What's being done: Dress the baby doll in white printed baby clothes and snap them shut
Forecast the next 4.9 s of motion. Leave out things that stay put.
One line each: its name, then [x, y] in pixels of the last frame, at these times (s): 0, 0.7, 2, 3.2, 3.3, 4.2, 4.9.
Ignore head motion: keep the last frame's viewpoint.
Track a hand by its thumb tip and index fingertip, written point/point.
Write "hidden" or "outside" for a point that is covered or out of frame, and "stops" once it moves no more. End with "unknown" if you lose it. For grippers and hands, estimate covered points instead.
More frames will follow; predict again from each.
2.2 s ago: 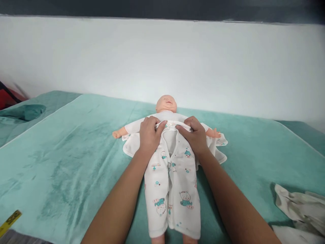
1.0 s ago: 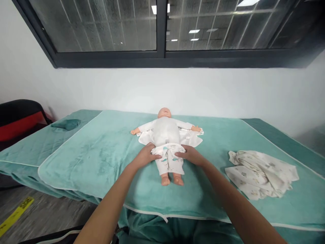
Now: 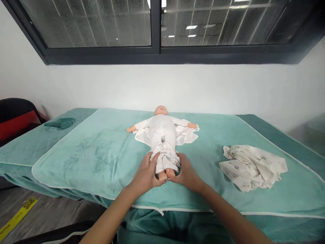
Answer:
baby doll: [162, 132] [163, 133] [163, 129] [163, 129] [163, 129] [162, 127] [122, 118]
white baby pants with teal prints: [166, 160] [167, 160] [171, 154] [144, 156] [142, 160] [141, 153] [141, 153]
right hand: [168, 178]/[176, 154] [169, 174]/[173, 160] [197, 160]/[188, 148] [163, 114]/[166, 112] [165, 114]/[169, 113] [160, 111]/[159, 115] [127, 105]/[126, 105]

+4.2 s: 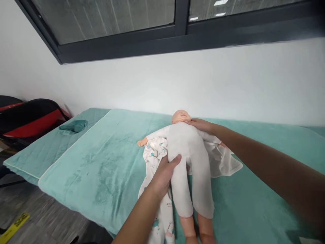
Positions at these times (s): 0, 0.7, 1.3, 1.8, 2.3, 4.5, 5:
baby doll: [187, 149] [132, 129] stops
white baby pants with teal prints: [156, 190] [156, 190] [156, 190] [166, 186] [184, 177] hidden hidden
white open baby top: [218, 158] [218, 158] [218, 158] [208, 164] [209, 172] hidden hidden
left hand: [181, 153]/[181, 151] [123, 132]/[131, 135] [124, 160]/[132, 145] [167, 167]/[179, 151] [169, 161]/[175, 151] unknown
right hand: [183, 122]/[180, 124] [138, 110]/[138, 109] [168, 126]/[179, 131] [182, 160]/[182, 163] [207, 203]/[193, 176] outside outside

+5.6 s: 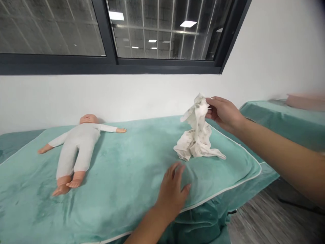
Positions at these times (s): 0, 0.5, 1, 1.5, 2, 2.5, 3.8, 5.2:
cream printed snap baby shirt: [198, 124] [156, 117] [138, 168] [155, 163] [161, 173] [151, 146] [144, 156] [142, 148]
cream printed baby pants: [196, 149] [196, 149] [187, 138] [200, 147] stops
left hand: [187, 186]/[185, 167] [165, 161]/[161, 155] [136, 163]/[139, 166] [165, 168]/[167, 159] [150, 155]/[162, 139] [130, 131]/[134, 126] [134, 149]/[132, 145] [133, 146]/[131, 142]
right hand: [206, 101]/[208, 106] [184, 89]/[169, 89] [177, 154]/[177, 154] [172, 157]/[173, 162] [157, 155]/[156, 157] [166, 124]/[162, 122] [150, 144]/[151, 139] [148, 141]/[151, 136]

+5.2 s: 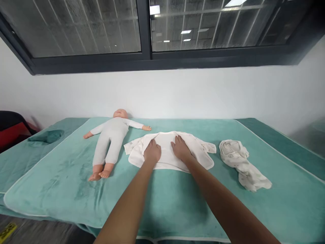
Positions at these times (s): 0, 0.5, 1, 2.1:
left hand: [157, 145]/[156, 140] [155, 156]/[157, 152] [156, 137]/[153, 133] [162, 149]/[159, 142]
right hand: [173, 142]/[176, 137] [173, 150]/[176, 142] [175, 137]/[179, 131] [170, 146]/[173, 139]

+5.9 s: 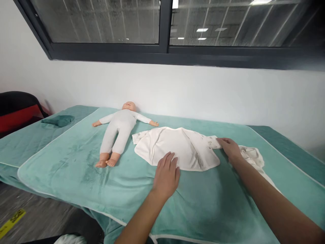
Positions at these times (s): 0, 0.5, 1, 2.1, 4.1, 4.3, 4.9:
left hand: [177, 171]/[179, 161] [179, 169]/[182, 162] [173, 168]/[179, 168] [173, 169]/[177, 171] [174, 172]/[176, 167] [172, 173]/[174, 166] [173, 171]/[174, 162]

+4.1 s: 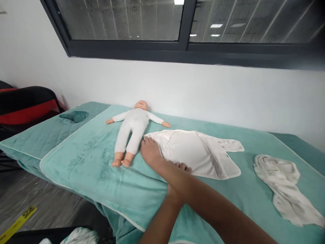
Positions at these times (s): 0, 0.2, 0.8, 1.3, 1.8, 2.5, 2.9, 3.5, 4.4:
left hand: [190, 177]/[192, 173] [187, 178]/[191, 171] [189, 176]/[191, 167] [188, 174]/[190, 171] [188, 173]/[190, 172] [186, 172]/[190, 171] [191, 172]/[191, 176] [194, 174]/[194, 173] [215, 176]/[214, 178]
right hand: [142, 147]/[141, 143] [147, 147]/[145, 145] [146, 148]/[143, 145] [159, 139]/[156, 138] [173, 137]/[171, 131] [169, 147]/[165, 144] [180, 139]/[180, 132] [191, 140]/[194, 134] [193, 143]/[195, 137]

